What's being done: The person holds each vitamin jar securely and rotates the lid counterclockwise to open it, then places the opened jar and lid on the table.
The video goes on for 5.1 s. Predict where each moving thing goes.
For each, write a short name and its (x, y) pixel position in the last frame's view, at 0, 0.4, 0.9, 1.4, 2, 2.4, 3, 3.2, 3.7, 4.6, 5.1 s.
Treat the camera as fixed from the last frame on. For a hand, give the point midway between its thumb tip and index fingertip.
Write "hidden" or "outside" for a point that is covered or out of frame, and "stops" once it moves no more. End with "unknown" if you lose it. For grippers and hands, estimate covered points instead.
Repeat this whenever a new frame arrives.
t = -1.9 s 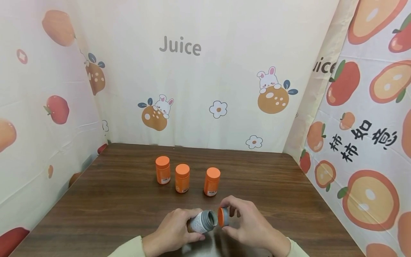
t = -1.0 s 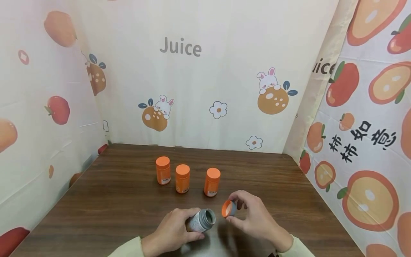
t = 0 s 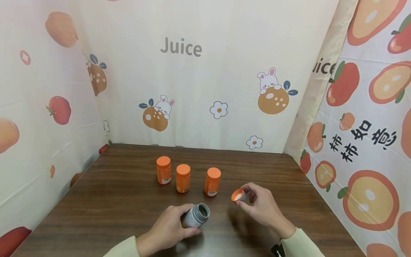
grey vitamin jar: (195, 216) (194, 216) (193, 216) (193, 215) (193, 215) (190, 213) (187, 211) (183, 208) (175, 200) (159, 187) (152, 183)
grey lid with orange rim: (239, 196) (243, 191) (248, 189) (247, 191) (248, 193) stops
right hand: (239, 199) (244, 194) (249, 190) (248, 192) (250, 195) (252, 198) (252, 196) (251, 195) (249, 198) (244, 207) (238, 216)

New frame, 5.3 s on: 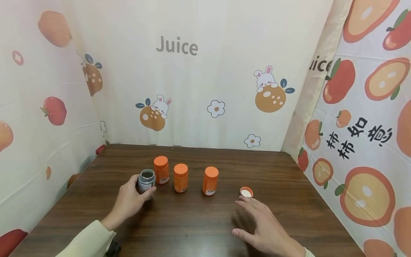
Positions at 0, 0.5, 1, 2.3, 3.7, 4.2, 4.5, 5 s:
grey vitamin jar: (146, 181) (139, 178) (136, 177) stops
left hand: (147, 183) (139, 180) (135, 178) (138, 167) (159, 171) (159, 170) stops
right hand: (234, 218) (232, 223) (231, 226) (232, 226) (229, 223) stops

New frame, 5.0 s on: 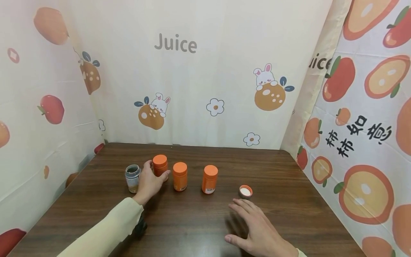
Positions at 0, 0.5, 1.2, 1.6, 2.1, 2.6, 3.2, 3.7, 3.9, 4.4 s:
orange vitamin jar: (161, 168) (160, 168) (160, 167) (159, 165) (158, 169) (158, 173) (163, 179) (171, 185) (173, 187) (177, 190)
left hand: (158, 167) (157, 166) (159, 164) (158, 163) (157, 167) (158, 172) (163, 179) (172, 186) (175, 187) (178, 191)

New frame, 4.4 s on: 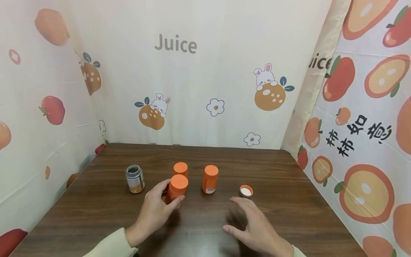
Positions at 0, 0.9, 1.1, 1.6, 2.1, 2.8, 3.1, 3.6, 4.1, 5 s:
orange vitamin jar: (177, 190) (185, 198) (187, 200) (192, 205) (197, 210) (202, 215) (205, 217) (207, 219) stops
left hand: (179, 191) (188, 201) (189, 203) (194, 207) (200, 213) (205, 219) (208, 221) (210, 223) (211, 225) (211, 227)
right hand: (226, 215) (223, 215) (222, 215) (220, 215) (217, 215) (214, 216) (214, 216) (212, 217) (210, 219) (210, 221)

